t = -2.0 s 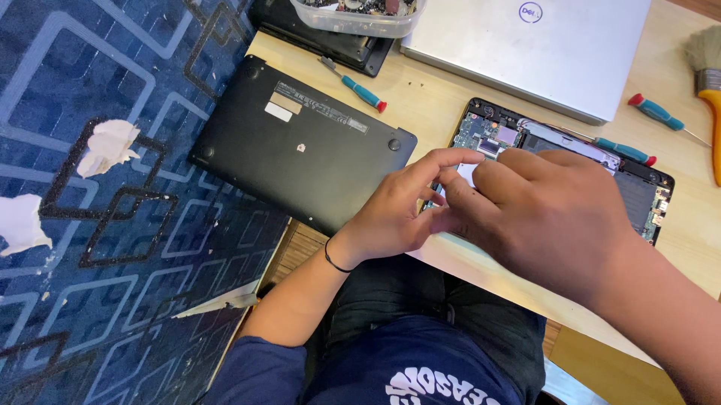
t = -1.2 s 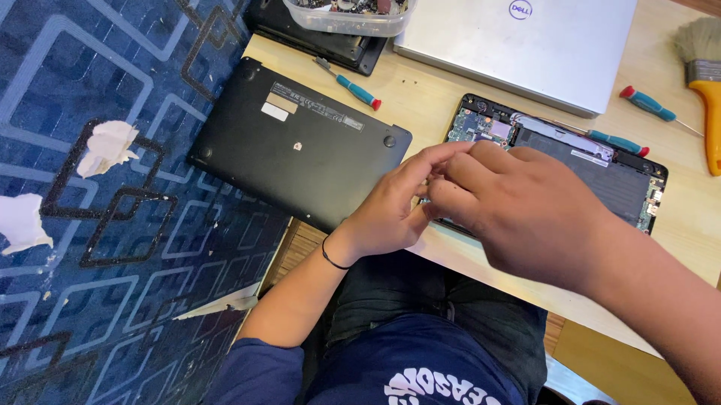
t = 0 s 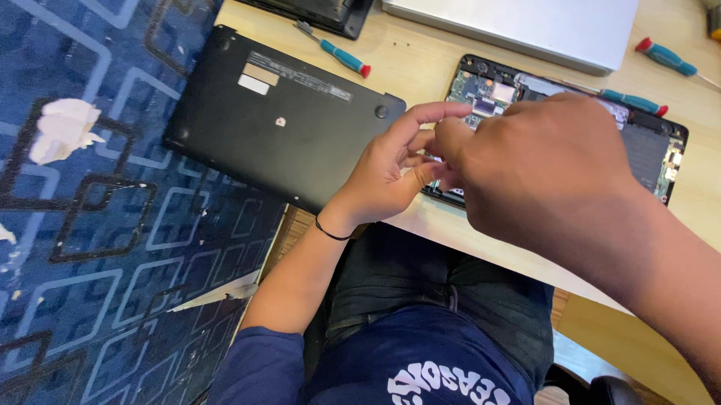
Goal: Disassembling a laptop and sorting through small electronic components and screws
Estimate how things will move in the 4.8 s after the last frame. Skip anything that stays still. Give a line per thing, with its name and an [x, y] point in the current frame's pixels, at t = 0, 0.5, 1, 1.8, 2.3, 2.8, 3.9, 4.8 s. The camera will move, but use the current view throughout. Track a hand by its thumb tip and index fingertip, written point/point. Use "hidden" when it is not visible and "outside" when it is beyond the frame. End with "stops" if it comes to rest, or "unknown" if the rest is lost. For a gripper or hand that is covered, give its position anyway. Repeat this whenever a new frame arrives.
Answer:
clear plastic tub of screws and small parts: hidden hidden hidden hidden hidden hidden outside [590, 145]
red screwdriver with clear and red handle: hidden hidden hidden hidden hidden hidden [655, 110] [623, 159]
left hand: [452, 167]/[462, 113] [417, 177]/[449, 155] [449, 179]/[435, 173] [429, 172]/[428, 170] [439, 171]/[440, 161] [449, 180]/[444, 162] outside [494, 168]/[470, 193]
right hand: [485, 169]/[466, 145] [496, 158]/[506, 163] [432, 179]/[458, 166] [487, 164]/[435, 166] [436, 167]/[456, 143] [453, 176]/[452, 162] outside/[717, 92] [595, 182]/[546, 142]

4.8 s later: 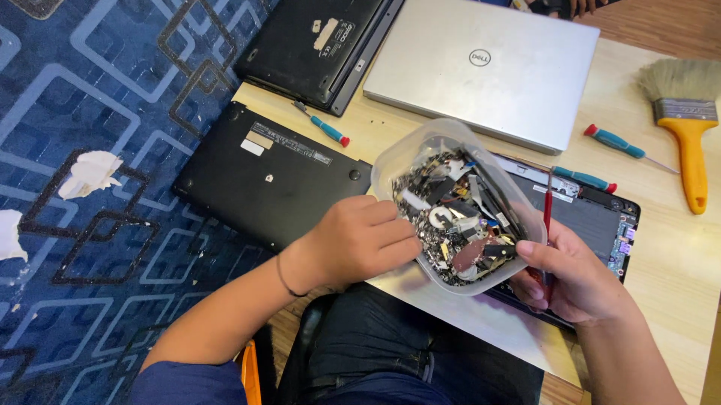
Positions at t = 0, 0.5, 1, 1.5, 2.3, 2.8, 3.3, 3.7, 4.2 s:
clear plastic tub of screws and small parts: [456, 210] [454, 215] [456, 221] [451, 223] [453, 226] [449, 228] stops
red screwdriver with clear and red handle: [548, 231] [545, 240] [546, 239] [540, 237] [538, 238] [533, 239] stops
left hand: [416, 227]/[398, 249] [396, 245]/[413, 242] [415, 218]/[429, 222] [396, 226]/[401, 241] [403, 228]/[404, 243] [401, 233]/[409, 245] [399, 233]/[410, 247] [402, 236]/[408, 248] [404, 239]/[414, 251]
right hand: [520, 249]/[487, 211] [510, 257]/[488, 208] [512, 258]/[483, 212] [507, 259]/[481, 214] [507, 259]/[478, 218] [503, 259]/[472, 214] stops

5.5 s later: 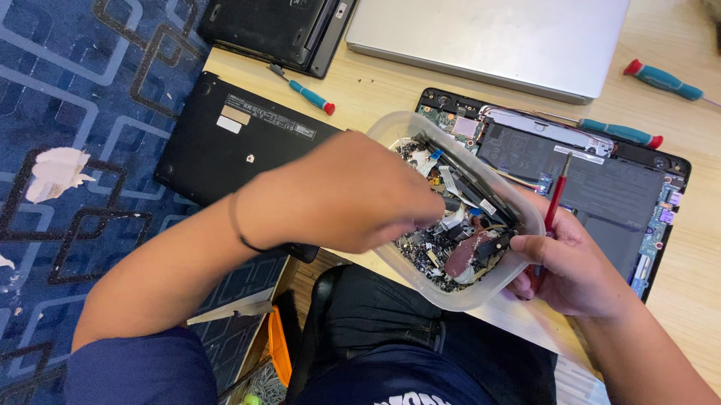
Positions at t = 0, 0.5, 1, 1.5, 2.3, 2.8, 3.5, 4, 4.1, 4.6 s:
clear plastic tub of screws and small parts: [448, 211] [432, 214] [429, 219] [419, 298] [421, 332] [459, 281] [520, 130] [507, 150] [504, 154] [488, 167]
red screwdriver with clear and red handle: [551, 217] [547, 221] [538, 263] [509, 354] [495, 349] [546, 316] [589, 177] [572, 194] [569, 194] [555, 200]
left hand: [408, 221]/[403, 221] [351, 186]/[352, 184] [339, 266]/[323, 221] [363, 284]/[360, 218] [374, 298]/[391, 242] [398, 234]/[426, 175] [461, 83]/[482, 37] [455, 107]/[484, 86] [448, 115]/[474, 101] [436, 138]/[443, 128]
right hand: [512, 250]/[480, 190] [506, 257]/[473, 197] [489, 287]/[478, 219] [459, 371]/[472, 300] [460, 369]/[451, 313] [498, 331]/[490, 268] [543, 194]/[546, 185] [529, 212]/[532, 186] [526, 214]/[533, 191] [517, 219]/[518, 187]

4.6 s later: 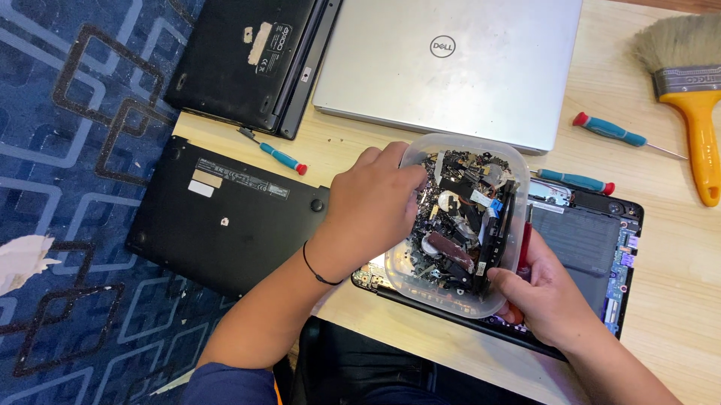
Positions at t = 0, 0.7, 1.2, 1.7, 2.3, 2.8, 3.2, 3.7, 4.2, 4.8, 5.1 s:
clear plastic tub of screws and small parts: [457, 225] [453, 225] [452, 226] [459, 218] [266, 84] [229, 73] [229, 73] [229, 73] [249, 62] [398, 198] [453, 243]
red screwdriver with clear and red handle: [524, 253] [519, 252] [518, 252] [530, 248] [334, 93] [307, 138] [382, 319] [493, 257] [571, 317] [590, 200] [561, 222]
left hand: [406, 200]/[412, 191] [409, 191]/[413, 198] [421, 201]/[416, 197] [360, 225]/[363, 221] [204, 280]/[204, 281] [210, 310]/[216, 304] [261, 319]/[268, 315] [203, 103]/[210, 108] [189, 55]/[194, 15] [340, 161]/[363, 153] [404, 196]/[424, 185]
right hand: [491, 273]/[488, 240] [486, 272]/[487, 249] [486, 273]/[482, 243] [496, 264]/[505, 251] [304, 92]/[317, 101] [308, 175]/[296, 115] [392, 344]/[384, 312] [533, 277]/[510, 244] [594, 360]/[574, 287] [547, 213]/[530, 179] [518, 237]/[505, 189]

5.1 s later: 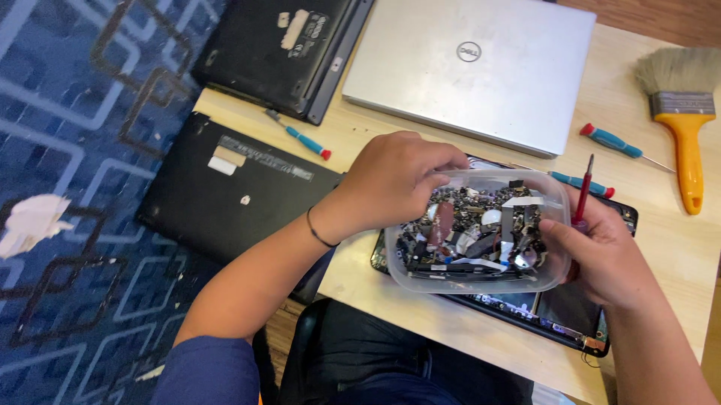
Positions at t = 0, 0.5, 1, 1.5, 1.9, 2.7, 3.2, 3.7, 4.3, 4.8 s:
clear plastic tub of screws and small parts: [478, 231] [465, 227] [467, 232] [466, 231] [465, 230] [464, 229] [471, 214] [481, 213] stops
red screwdriver with clear and red handle: [580, 214] [562, 219] [558, 227] [556, 223] [555, 222] [550, 217] [530, 227] [509, 238] stops
left hand: [442, 181]/[461, 172] [410, 179]/[432, 179] [419, 188]/[418, 191] [429, 205]/[423, 195] [424, 196]/[436, 189] [447, 187]/[445, 190] [466, 194]/[464, 192] [479, 213]/[476, 215] [474, 199]/[474, 203] [491, 226]/[499, 214]
right hand: [540, 226]/[528, 183] [524, 234]/[512, 191] [526, 237]/[515, 215] [524, 234]/[512, 200] [523, 234]/[508, 208] [518, 232]/[504, 208] [551, 254]/[538, 188] [554, 258]/[511, 199] [542, 258]/[513, 197] [537, 256]/[514, 200]

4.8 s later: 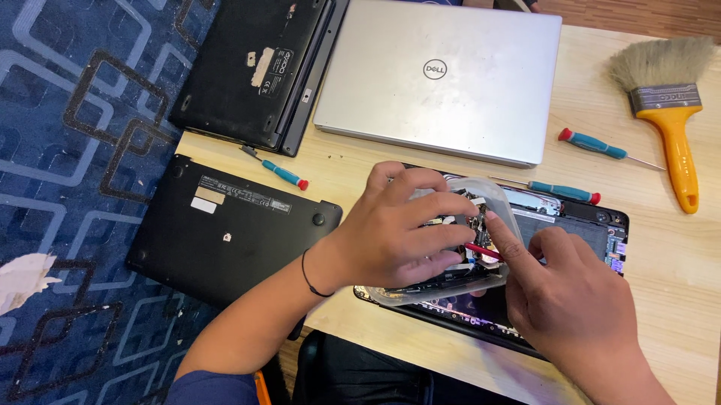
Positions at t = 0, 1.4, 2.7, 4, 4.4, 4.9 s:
clear plastic tub of screws and small parts: [448, 242] [432, 249] [139, 166] stops
red screwdriver with clear and red handle: [488, 252] [549, 202] [428, 272] hidden hidden hidden
left hand: [462, 249]/[466, 238] [403, 298]/[394, 293] [261, 168]/[253, 141] [333, 296]/[353, 284] [343, 282]/[361, 277] [341, 285]/[350, 291]
right hand: [522, 272]/[491, 217] [579, 209]/[597, 188] [425, 273]/[450, 243] [364, 303]/[333, 305] [384, 304]/[337, 302] [390, 316]/[349, 296]

